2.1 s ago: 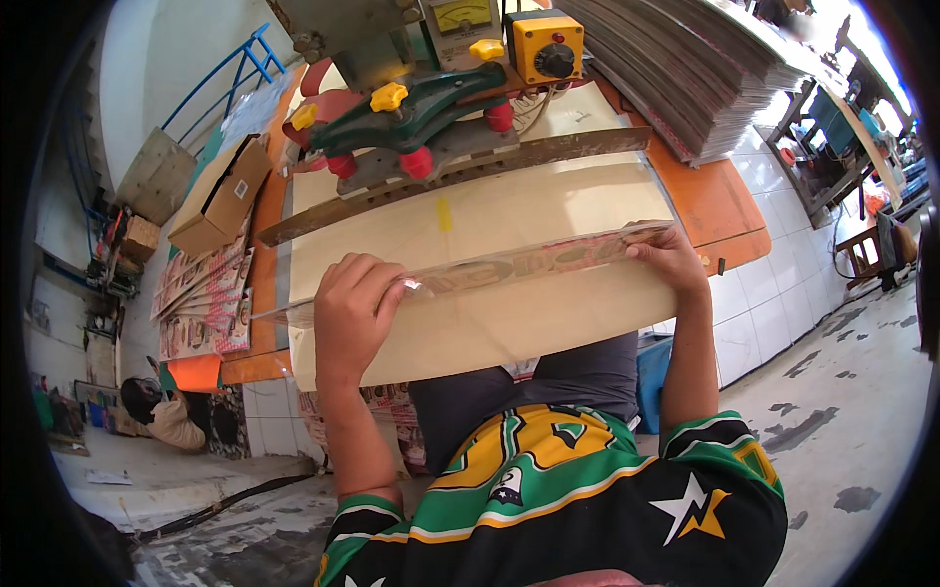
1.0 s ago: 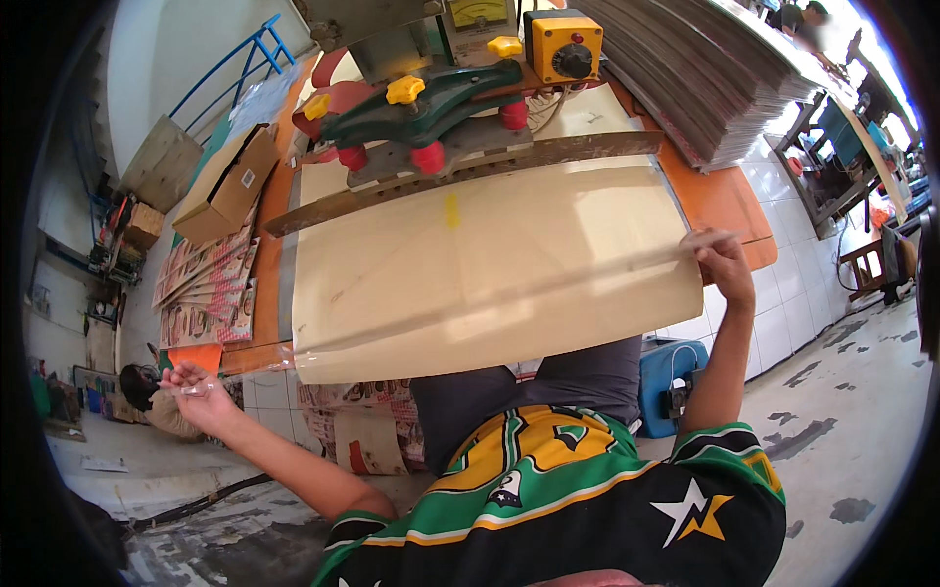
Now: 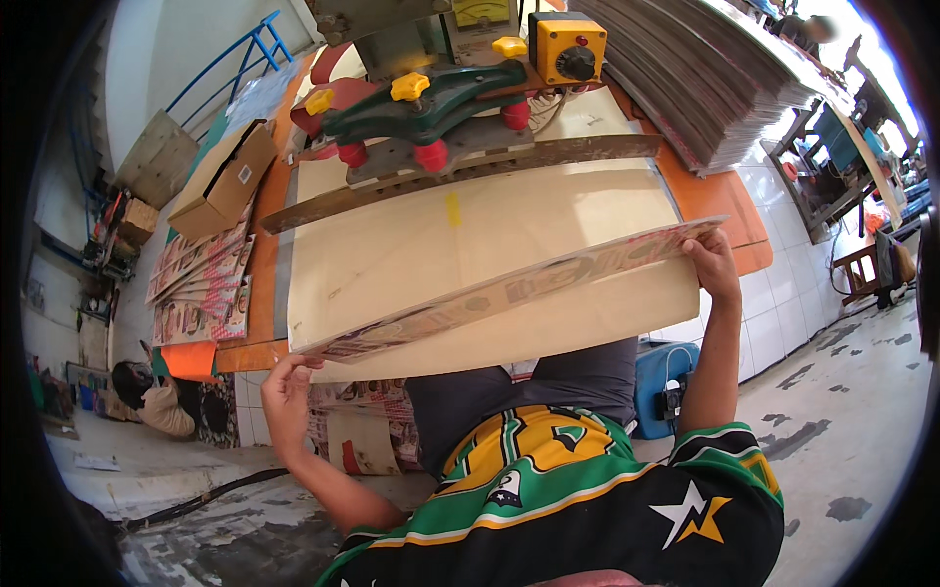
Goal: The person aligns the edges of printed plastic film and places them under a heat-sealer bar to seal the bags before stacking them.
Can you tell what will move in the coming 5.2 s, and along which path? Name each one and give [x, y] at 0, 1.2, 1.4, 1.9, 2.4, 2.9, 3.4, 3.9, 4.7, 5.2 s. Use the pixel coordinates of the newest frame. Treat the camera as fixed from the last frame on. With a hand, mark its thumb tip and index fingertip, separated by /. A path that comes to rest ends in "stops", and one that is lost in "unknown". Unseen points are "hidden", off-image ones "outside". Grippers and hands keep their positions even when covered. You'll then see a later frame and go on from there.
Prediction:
long printed card in clear plastic sleeve: [507, 292] [508, 287] [508, 290] [508, 289] [508, 297] [509, 295] [493, 316] [500, 395] [539, 247] [491, 247]
left hand: [304, 364]/[312, 362] [303, 339]/[307, 347] [313, 344]/[320, 341] [309, 335]/[310, 340] [306, 346]/[315, 353] [306, 343]/[320, 340] [231, 356]/[250, 357] [191, 393]/[198, 401] [203, 442]/[225, 454] [242, 390]/[254, 393]
right hand: [683, 241]/[677, 235] [683, 242]/[676, 234] [682, 242]/[677, 238] [682, 244]/[676, 238] [681, 245]/[676, 238] [681, 246]/[675, 238] [665, 293]/[654, 269] [691, 357]/[647, 356] [744, 257]/[736, 235] [708, 249]/[693, 232]

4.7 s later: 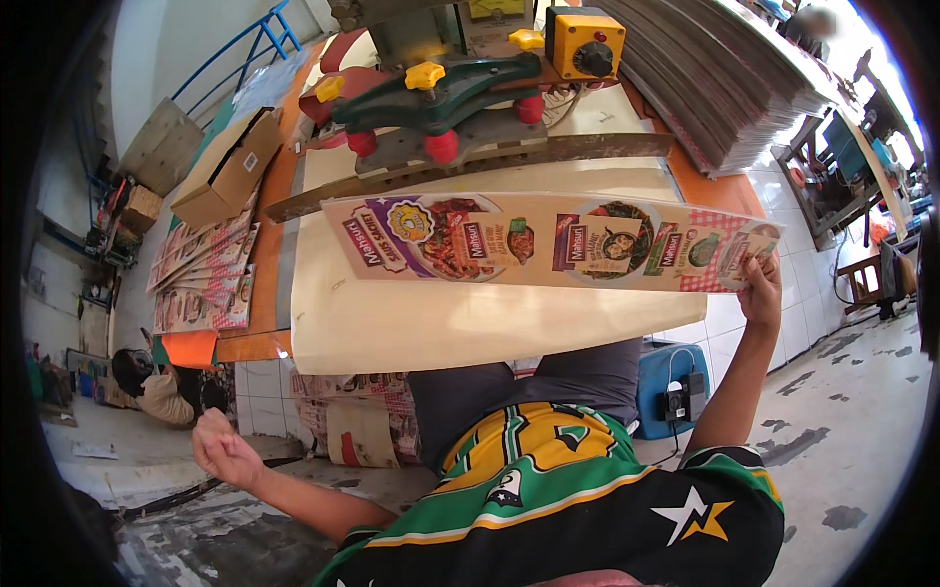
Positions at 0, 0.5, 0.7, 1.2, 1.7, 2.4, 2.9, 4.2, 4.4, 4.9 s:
long printed card in clear plastic sleeve: [546, 242] [498, 241] [414, 275] [344, 315] [238, 336] [185, 276] [194, 278] [198, 287] stops
left hand: [202, 434]/[224, 446] [242, 381]/[255, 384] [341, 386]/[345, 377] [398, 379]/[381, 344] [261, 380]/[251, 356] [177, 297]/[183, 295] [192, 293]/[200, 296] [210, 289]/[185, 297] stops
right hand: [752, 261]/[744, 238] [717, 251]/[702, 233] [670, 255]/[647, 235] [526, 339]/[506, 329] [593, 265]/[584, 271] [597, 266]/[588, 270] stops

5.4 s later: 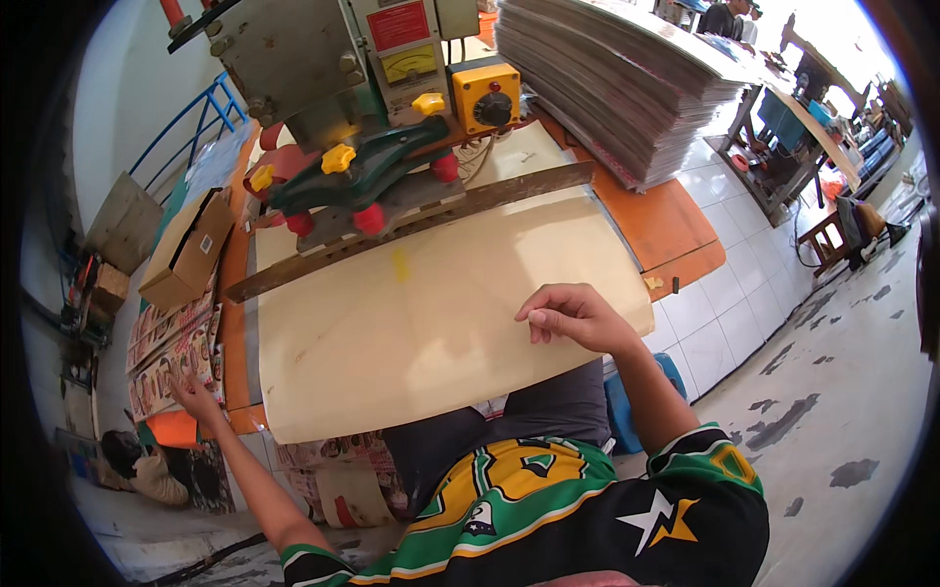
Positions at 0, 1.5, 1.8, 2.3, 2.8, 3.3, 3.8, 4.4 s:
right hand: [536, 314]/[523, 317] [700, 67]/[706, 60] [709, 65]/[709, 62] [699, 54]/[701, 51] [693, 59]/[681, 35] [703, 51]/[688, 24] [698, 57]/[706, 54] [699, 56]/[713, 58]

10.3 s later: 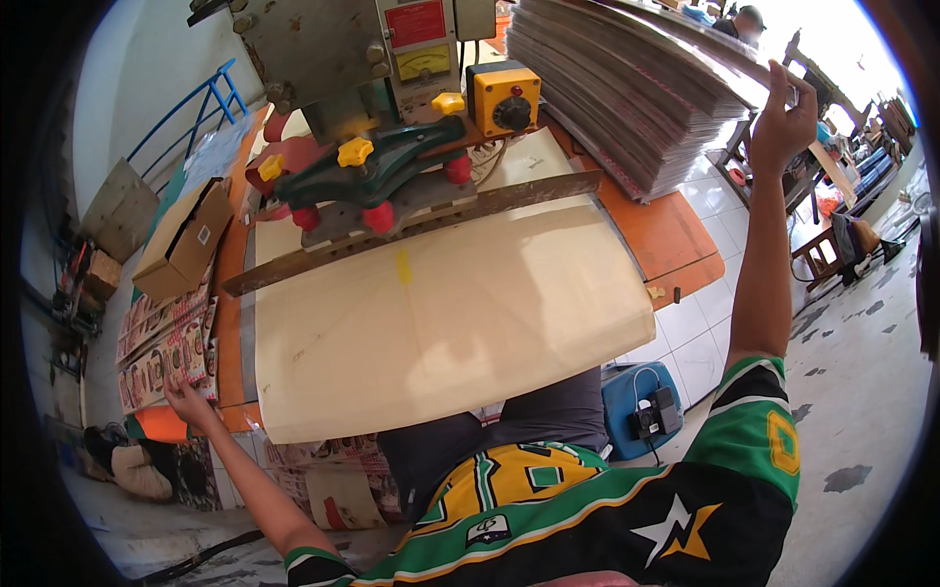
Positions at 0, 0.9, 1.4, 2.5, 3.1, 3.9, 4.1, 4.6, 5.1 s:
long printed card in clear plastic sleeve: [698, 37] [691, 55] [716, 62] [550, 314] [448, 289] [445, 309] [447, 308] [449, 312] [452, 317]
left hand: [177, 377]/[167, 374] [176, 381]/[165, 377] [177, 378]/[166, 376] [164, 380]/[144, 367] [251, 343]/[254, 331] [257, 340]/[255, 313] [254, 341]/[255, 323] [255, 336]/[259, 334] [256, 337]/[264, 334]
right hand: [777, 71]/[778, 72] [775, 120]/[759, 109] [809, 166]/[811, 151] [754, 257]/[739, 234] [625, 236]/[605, 221] [596, 230]/[581, 220] [590, 229]/[580, 222] [590, 229]/[575, 220] [591, 240]/[569, 232]

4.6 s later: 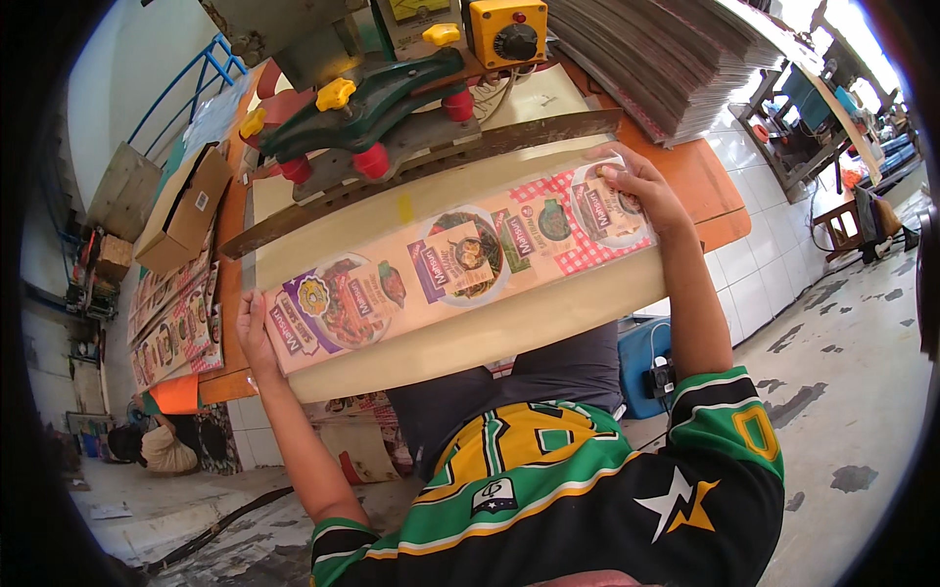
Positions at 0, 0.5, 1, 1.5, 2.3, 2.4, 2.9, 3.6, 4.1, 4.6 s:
long printed card in clear plastic sleeve: [455, 260] [459, 265] [462, 271] [454, 245] [453, 229] [452, 229] [461, 266] [468, 279] [446, 239] [435, 212]
left hand: [257, 296]/[261, 294] [258, 297]/[267, 293] [260, 296]/[269, 296] [247, 302]/[254, 298] [272, 305]/[275, 308] [268, 306]/[272, 306] [259, 307]/[262, 289] [263, 295]/[276, 293] [273, 301]/[263, 278] [275, 270]/[277, 251]
right hand: [610, 172]/[593, 162] [611, 184]/[587, 175] [613, 189]/[587, 181] [620, 167]/[609, 160] [632, 187]/[622, 189] [631, 186]/[620, 188] [654, 204]/[620, 169] [639, 196]/[618, 178] [607, 191]/[604, 169] [583, 166]/[580, 152]

